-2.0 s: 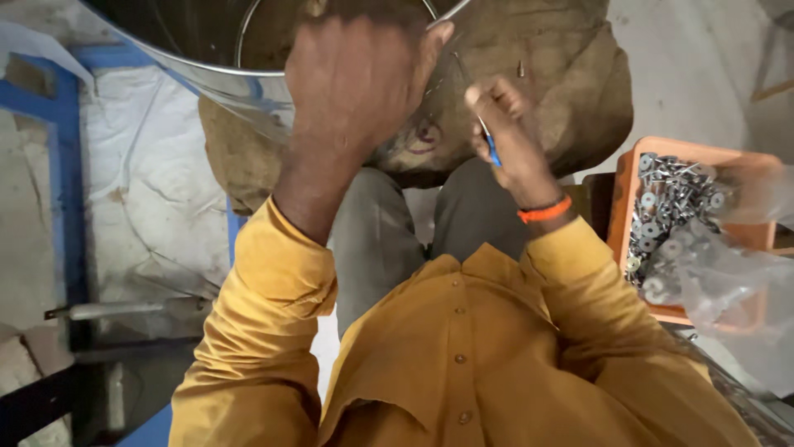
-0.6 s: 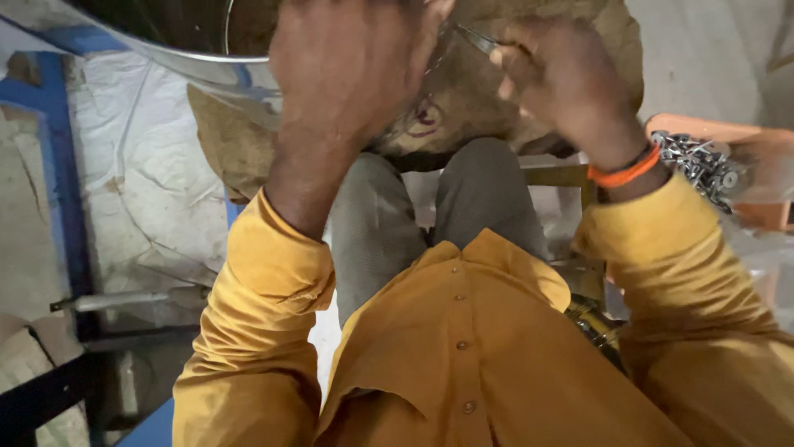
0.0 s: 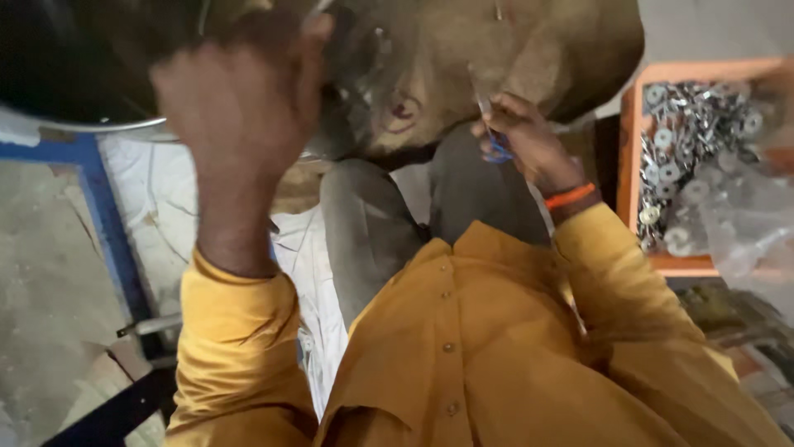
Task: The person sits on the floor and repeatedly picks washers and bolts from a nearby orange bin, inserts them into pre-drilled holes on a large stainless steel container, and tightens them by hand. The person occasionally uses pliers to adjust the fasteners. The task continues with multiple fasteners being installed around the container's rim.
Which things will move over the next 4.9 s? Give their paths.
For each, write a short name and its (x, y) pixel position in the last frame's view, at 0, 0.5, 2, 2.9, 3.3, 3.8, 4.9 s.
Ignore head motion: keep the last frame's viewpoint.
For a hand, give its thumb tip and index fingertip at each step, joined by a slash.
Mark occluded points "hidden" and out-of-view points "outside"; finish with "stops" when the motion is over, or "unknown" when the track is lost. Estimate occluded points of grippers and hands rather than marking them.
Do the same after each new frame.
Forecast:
large stainless steel drum: (186, 31) (242, 8) (322, 14) stops
blue-handled scissors: (489, 124) (457, 47) stops
flat metal washer: hidden hidden hidden (504, 202) (517, 199) (525, 184) (536, 194)
small steel eye bolt: hidden hidden hidden hidden hidden (550, 198) (531, 188)
left hand: (313, 26)/(284, 41) (309, 25)/(283, 64) (292, 63)/(258, 32) (500, 202)/(501, 202) (506, 196)/(511, 201) (516, 187)/(518, 189) (521, 194)/(522, 185)
right hand: (488, 112)/(488, 115) (486, 75)/(493, 53) (731, 145)/(721, 127) (697, 157)/(701, 152) (695, 154)/(705, 152) (563, 210)/(569, 201) (551, 198)/(553, 175)

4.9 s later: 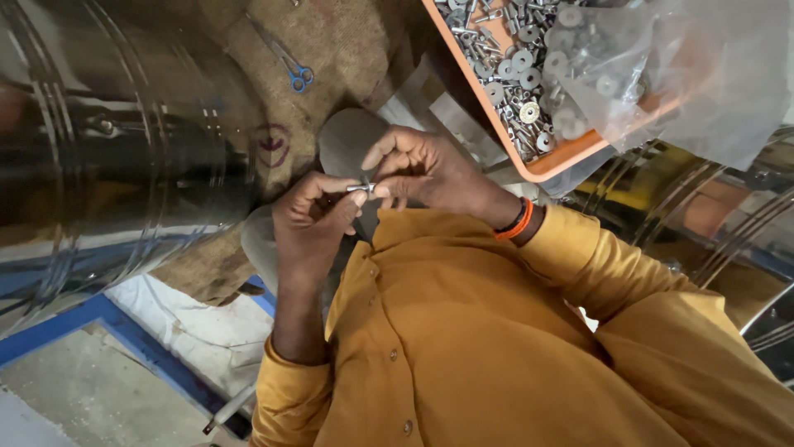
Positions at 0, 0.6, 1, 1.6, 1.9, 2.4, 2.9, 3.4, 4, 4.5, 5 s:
large stainless steel drum: (112, 143) (112, 143) (112, 143) (112, 143) (112, 143) (112, 143) (112, 143) outside outside outside outside
flat metal washer: (370, 189) (352, 190) (345, 193) (295, 185) (271, 199) (294, 211) (206, 131) (141, 113) hidden hidden hidden
small steel eye bolt: (361, 187) (355, 191) (348, 192) (301, 182) (274, 193) (298, 207) (196, 132) (134, 113) (151, 118) (156, 112) (173, 99)
left hand: (361, 195)/(355, 187) (348, 198)/(344, 193) (341, 201)/(336, 196) (288, 191)/(293, 191) (281, 193)/(289, 193) (290, 214)/(292, 215) (133, 247)/(125, 250) (15, 286)/outside (65, 124)/(78, 102) (113, 99)/(111, 81) (152, 75)/(153, 60)
right hand: (379, 187)/(370, 165) (513, 40)/(511, 43) (507, 48)/(489, 36) (415, 22)/(424, 2) (285, 242)/(275, 229) (307, 200)/(296, 195) (220, 131)/(221, 126) (152, 114)/(152, 103) (166, 119)/(159, 101) (167, 113)/(165, 103) (186, 100)/(184, 97)

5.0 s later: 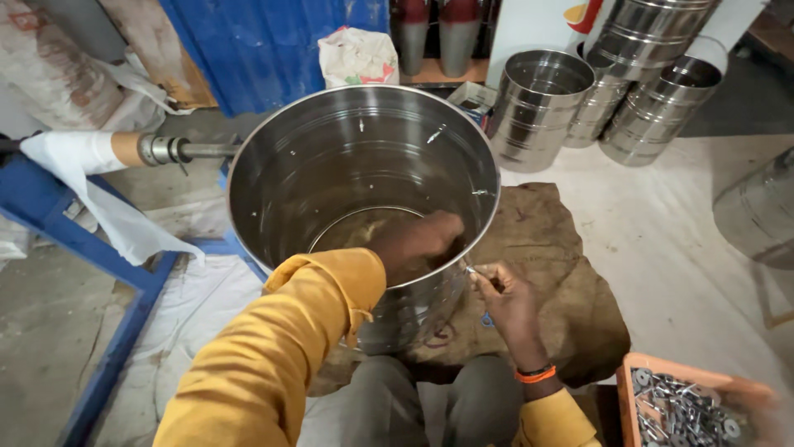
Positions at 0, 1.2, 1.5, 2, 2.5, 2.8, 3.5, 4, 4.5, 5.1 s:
left hand: (455, 244)/(462, 240) (464, 258)/(467, 252) (464, 256)/(465, 255) (467, 257)/(467, 256) (470, 256)/(469, 251) (469, 254)/(470, 249) (469, 266)/(473, 255) (471, 254)/(473, 244) (468, 255)/(472, 248) (464, 257)/(467, 254)

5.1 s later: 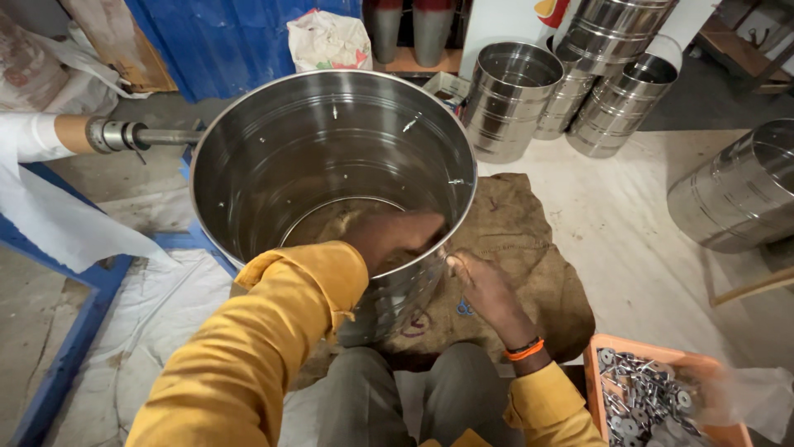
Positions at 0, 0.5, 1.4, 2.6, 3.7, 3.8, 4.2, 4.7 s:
left hand: (439, 248)/(441, 245) (437, 238)/(440, 237) (441, 244)/(443, 241) (429, 243)/(430, 229) (423, 240)/(427, 227) (421, 242)/(425, 230) (425, 245)/(433, 228) (431, 240)/(433, 223)

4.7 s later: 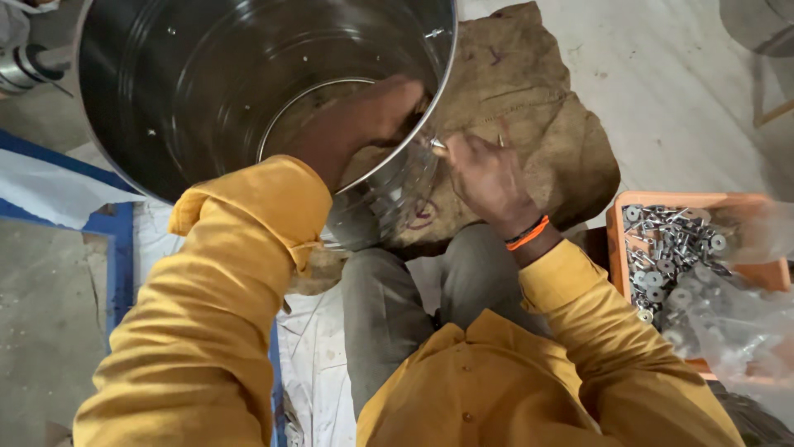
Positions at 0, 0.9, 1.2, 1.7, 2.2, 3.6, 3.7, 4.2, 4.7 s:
large stainless steel drum: (275, 97) (275, 97) (275, 97) (300, 131) (271, 124) (396, 133) (394, 132) (404, 131) (408, 145)
left hand: (418, 132)/(417, 110) (418, 135)/(416, 114) (418, 132)/(422, 116) (249, 224)/(235, 185) (245, 209)/(196, 205) (353, 162)/(326, 182) (352, 154)/(320, 184) (357, 167)/(340, 164) (399, 241)/(401, 232)
right hand: (442, 150)/(453, 153) (440, 143)/(443, 163) (440, 141)/(438, 166) (503, 238)/(495, 251) (506, 270)/(498, 275) (651, 238)/(656, 235) (651, 237)/(654, 237) (664, 237)/(657, 221) (653, 210)/(655, 207)

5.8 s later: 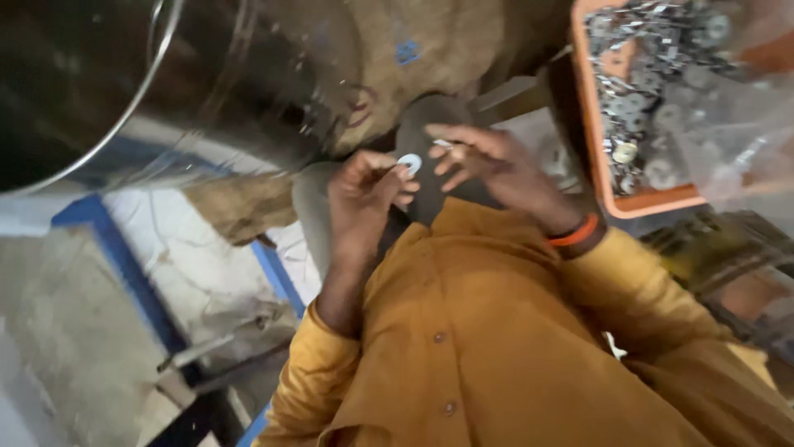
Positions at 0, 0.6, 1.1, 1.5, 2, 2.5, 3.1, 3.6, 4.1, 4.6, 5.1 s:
flat metal washer: (409, 163) (409, 163) (426, 167) (436, 181) (415, 169) (373, 171) (375, 174) (359, 160) (292, 39) (284, 54) hidden
small steel eye bolt: (443, 144) (420, 173) (431, 166) (431, 179) (422, 170) (380, 171) (383, 173) (352, 160) (283, 38) (287, 52) (287, 45)
left hand: (403, 169)/(400, 171) (405, 171)/(398, 173) (420, 173)/(417, 163) (426, 185)/(428, 171) (409, 173)/(409, 171) (366, 169)/(371, 170) (368, 177)/(368, 181) (340, 169)/(345, 169) (284, 284)/(288, 273) (294, 277)/(302, 270) (275, 232)/(284, 235)
right hand: (452, 152)/(428, 133) (432, 181)/(439, 175) (432, 174)/(435, 155) (449, 180)/(437, 147) (630, 52)/(632, 46) (594, 54)/(593, 50) (396, 163)/(392, 140) (367, 158)/(358, 154) (303, 44)/(300, 31) (301, 59)/(297, 50) (300, 49)/(297, 41)

